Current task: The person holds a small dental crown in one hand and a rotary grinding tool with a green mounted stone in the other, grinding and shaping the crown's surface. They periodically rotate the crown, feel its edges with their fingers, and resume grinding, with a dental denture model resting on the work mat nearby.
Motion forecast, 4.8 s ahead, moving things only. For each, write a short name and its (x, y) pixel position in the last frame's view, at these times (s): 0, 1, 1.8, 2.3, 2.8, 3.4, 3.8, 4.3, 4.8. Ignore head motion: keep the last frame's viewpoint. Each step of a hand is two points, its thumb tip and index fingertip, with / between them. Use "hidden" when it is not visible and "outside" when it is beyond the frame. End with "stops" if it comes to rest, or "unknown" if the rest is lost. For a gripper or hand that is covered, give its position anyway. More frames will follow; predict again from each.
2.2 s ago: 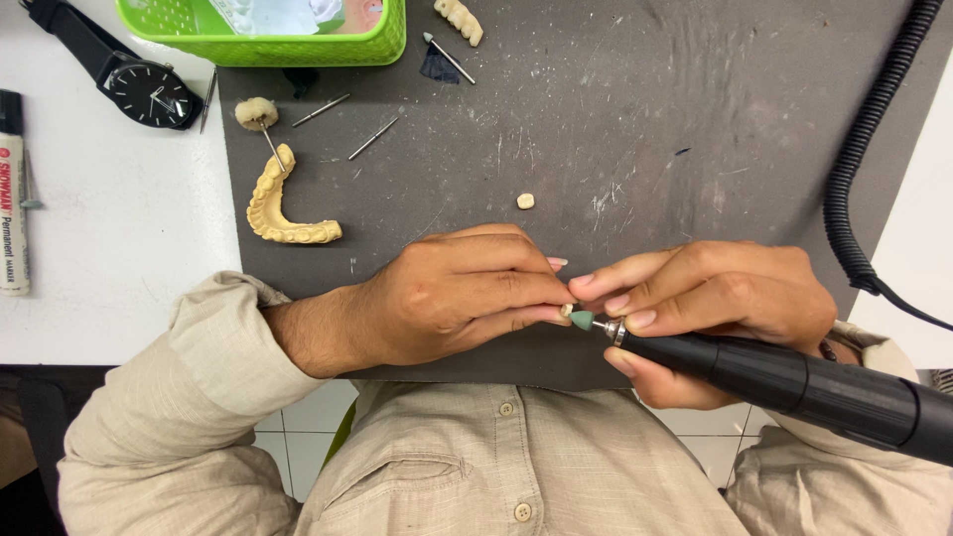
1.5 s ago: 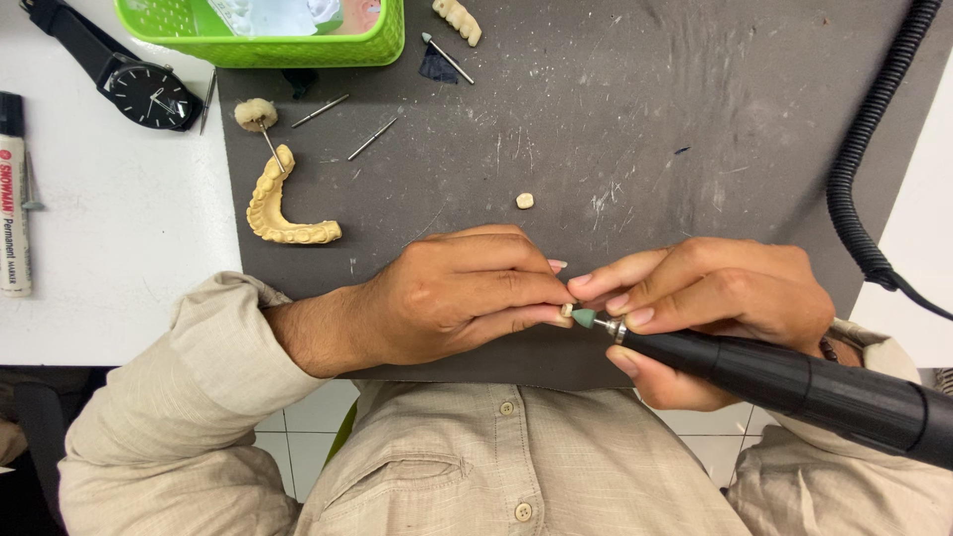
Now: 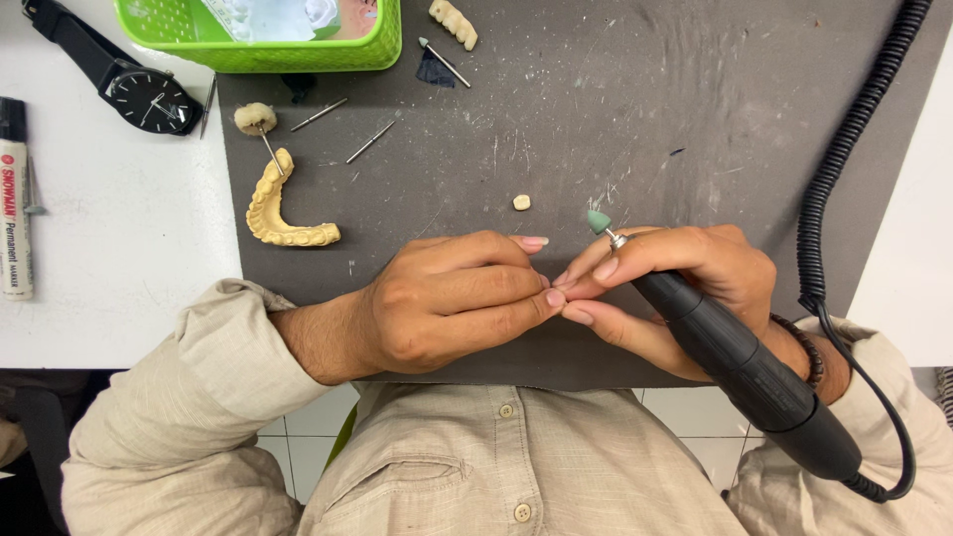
black rotary grinder with green stone: (733, 357) (723, 365) (718, 375) (725, 367) (803, 339) (789, 372) (786, 377) stops
left hand: (534, 320)/(556, 296) (547, 309)/(561, 288) (552, 325)/(556, 299) (562, 321)/(569, 289) (568, 313)/(568, 276) (565, 329)/(569, 299) (558, 332)/(567, 299) (556, 333)/(564, 297) (545, 328)/(564, 292)
right hand: (578, 308)/(598, 266) (584, 302)/(626, 254) (582, 318)/(629, 267) (584, 308)/(638, 247) (636, 318)/(655, 285) (611, 335)/(640, 309) (606, 337)/(632, 314) (603, 335)/(626, 308) (599, 331)/(622, 309)

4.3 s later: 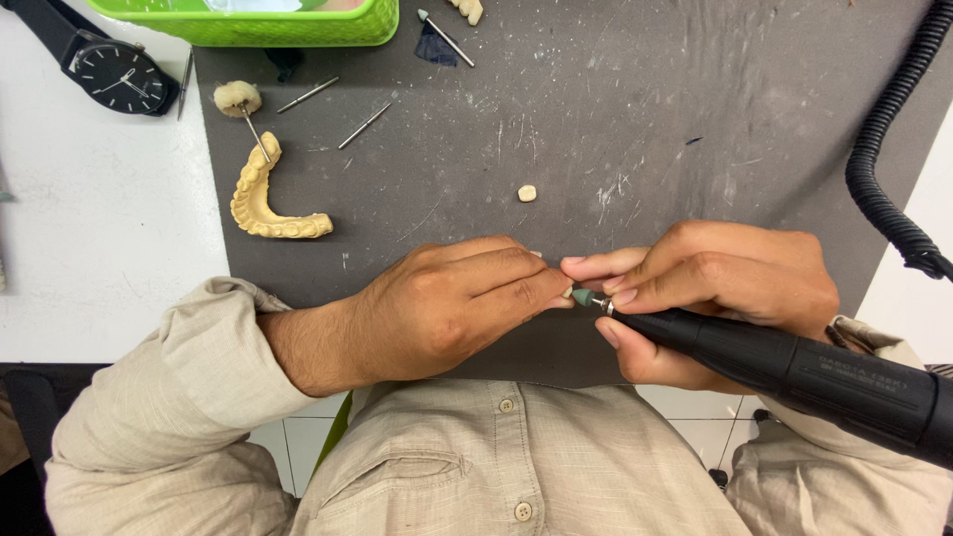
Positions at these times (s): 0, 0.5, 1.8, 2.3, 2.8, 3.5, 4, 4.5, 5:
small ivory dental crown: (567, 292) (566, 292) (566, 295) (565, 297) (563, 296) (570, 310) (567, 315) (564, 313) (563, 306)
black rotary grinder with green stone: (779, 365) (777, 366) (774, 366) (770, 368) (769, 368) (799, 342) (798, 384) (745, 384) (737, 364)
left hand: (554, 319)/(563, 284) (543, 314)/(563, 278) (538, 313)/(560, 282) (543, 318)/(563, 281) (539, 316)/(563, 281) (559, 334)/(567, 303) (556, 340)/(567, 307) (554, 331)/(568, 300) (548, 308)/(571, 285)
right hand: (602, 322)/(626, 295) (598, 318)/(622, 297) (596, 315)/(622, 298) (594, 316)/(620, 299) (591, 318)/(619, 300) (644, 323)/(661, 310) (636, 332)/(646, 253) (594, 308)/(624, 265) (580, 312)/(607, 262)

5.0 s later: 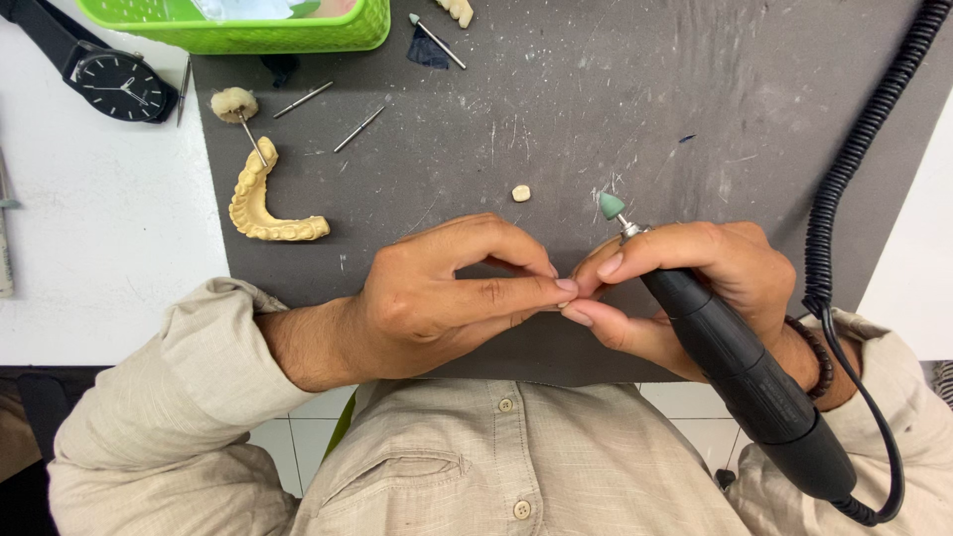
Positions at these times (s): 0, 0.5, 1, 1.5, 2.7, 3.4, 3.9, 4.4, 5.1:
black rotary grinder with green stone: (737, 362) (743, 353) (739, 361) (749, 373) (799, 376) (791, 358) (796, 361) (791, 372) (792, 363)
left hand: (548, 307)/(569, 284) (551, 309)/(573, 286) (550, 311)/(562, 279) (552, 311)/(579, 288) (563, 327)/(575, 297) (565, 319)/(562, 302) (561, 326)/(568, 302) (560, 324)/(562, 302) (564, 331)/(558, 305)
right hand: (580, 311)/(606, 261) (587, 315)/(615, 259) (583, 313)/(607, 265) (595, 314)/(628, 270) (633, 352)/(653, 320) (625, 349)/(637, 315) (628, 337)/(643, 299) (618, 355)/(628, 323) (629, 351)/(642, 310)

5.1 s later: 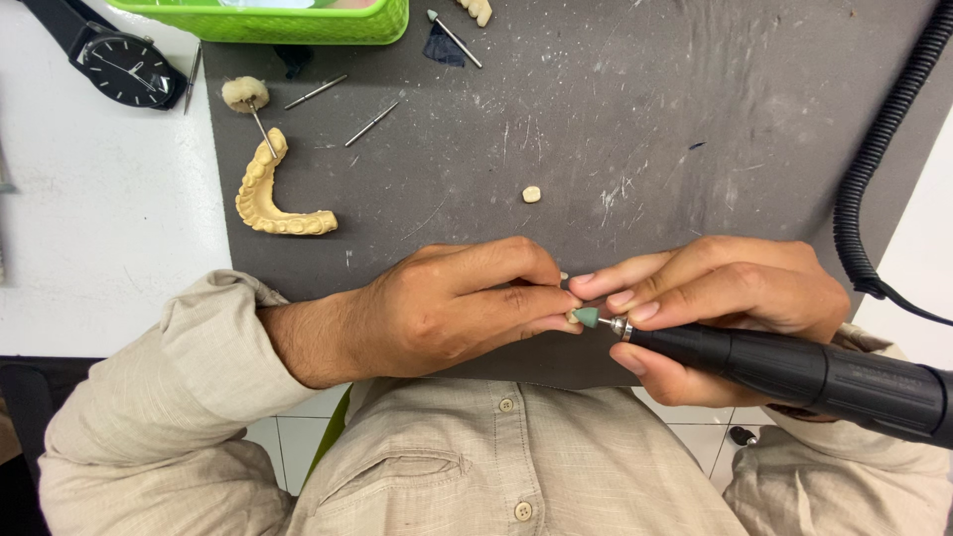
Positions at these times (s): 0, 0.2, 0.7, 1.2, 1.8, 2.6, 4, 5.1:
black rotary grinder with green stone: (786, 371) (782, 378) (773, 381) (750, 379) (755, 376) (749, 371) (777, 389) (785, 377)
left hand: (561, 334)/(556, 309) (562, 334)/(557, 311) (565, 328)/(561, 300) (561, 335)/(562, 309) (554, 333)/(570, 306) (552, 338)/(563, 315) (550, 333)/(542, 320) (551, 324)/(535, 309)
right hand: (625, 356)/(640, 315) (614, 355)/(629, 323) (614, 302)/(627, 261) (589, 320)/(610, 277) (597, 325)/(626, 264) (588, 317)/(611, 268) (610, 370)/(622, 334) (631, 344)/(653, 306)

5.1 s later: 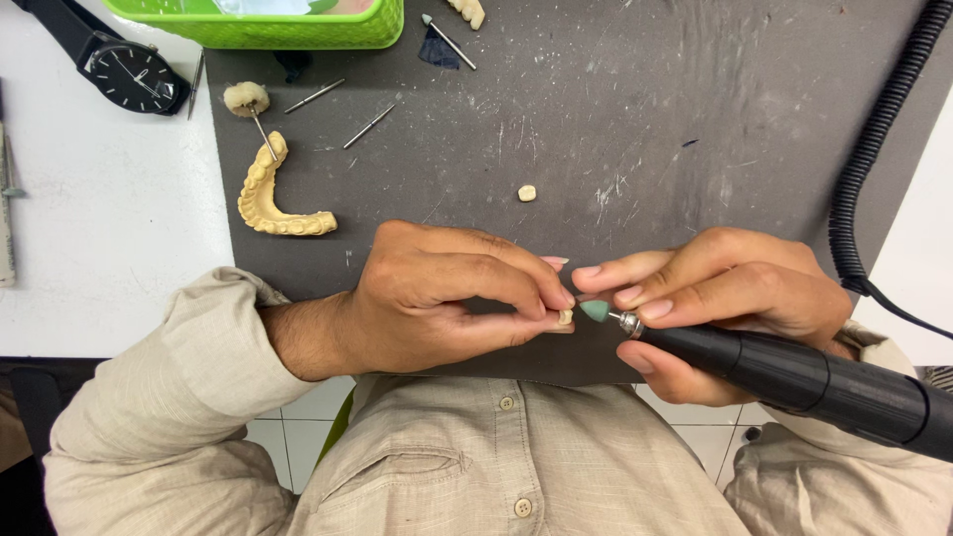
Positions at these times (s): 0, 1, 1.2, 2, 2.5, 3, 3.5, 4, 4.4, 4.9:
small ivory dental crown: (566, 316) (563, 323) (559, 319) (557, 320) (565, 314) (570, 287) (570, 293) stops
black rotary grinder with green stone: (789, 375) (766, 403) (760, 411) (759, 410) (792, 398) (762, 416) (715, 415) (776, 416) (776, 402) (776, 406)
left hand: (554, 325)/(537, 310) (550, 335)/(529, 316) (549, 336)/(530, 316) (546, 334)/(528, 315) (547, 328)/(551, 308) (545, 291)/(567, 276) stops
right hand: (633, 344)/(656, 305) (609, 373)/(635, 333) (597, 373)/(619, 342) (590, 371)/(616, 337) (631, 353)/(666, 306) (610, 361)/(651, 321) (591, 355)/(610, 324) (613, 346)/(656, 312) (605, 347)/(635, 311) (602, 352)/(627, 316)

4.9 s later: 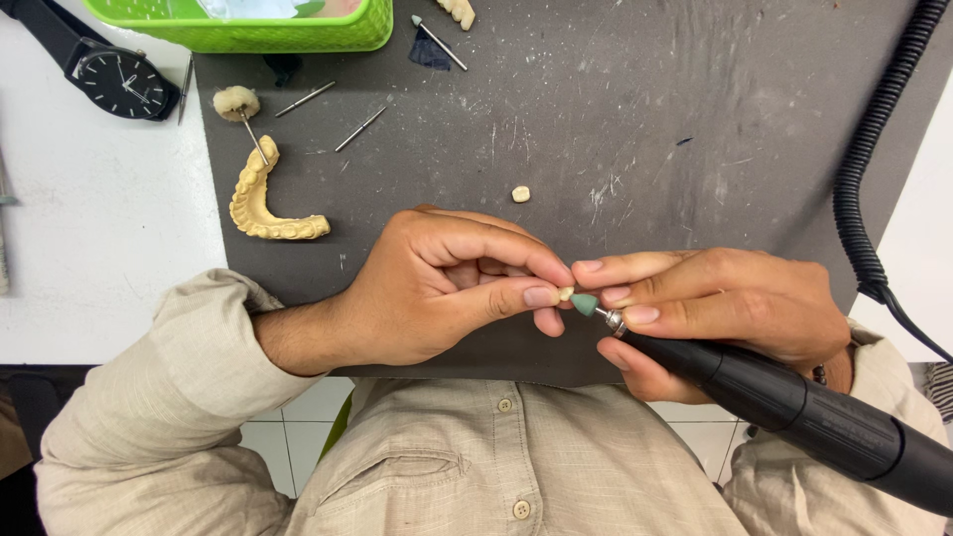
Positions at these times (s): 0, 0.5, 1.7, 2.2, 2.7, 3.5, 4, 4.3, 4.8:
left hand: (540, 292)/(562, 281) (539, 293)/(562, 278) (547, 300)/(563, 282) (546, 303)/(559, 284) (548, 306)/(561, 288) stops
right hand: (600, 350)/(625, 314) (600, 354)/(626, 321) (605, 344)/(637, 303) (597, 344)/(621, 308) (612, 342)/(638, 308) (610, 337)/(645, 307) (602, 338)/(626, 311) stops

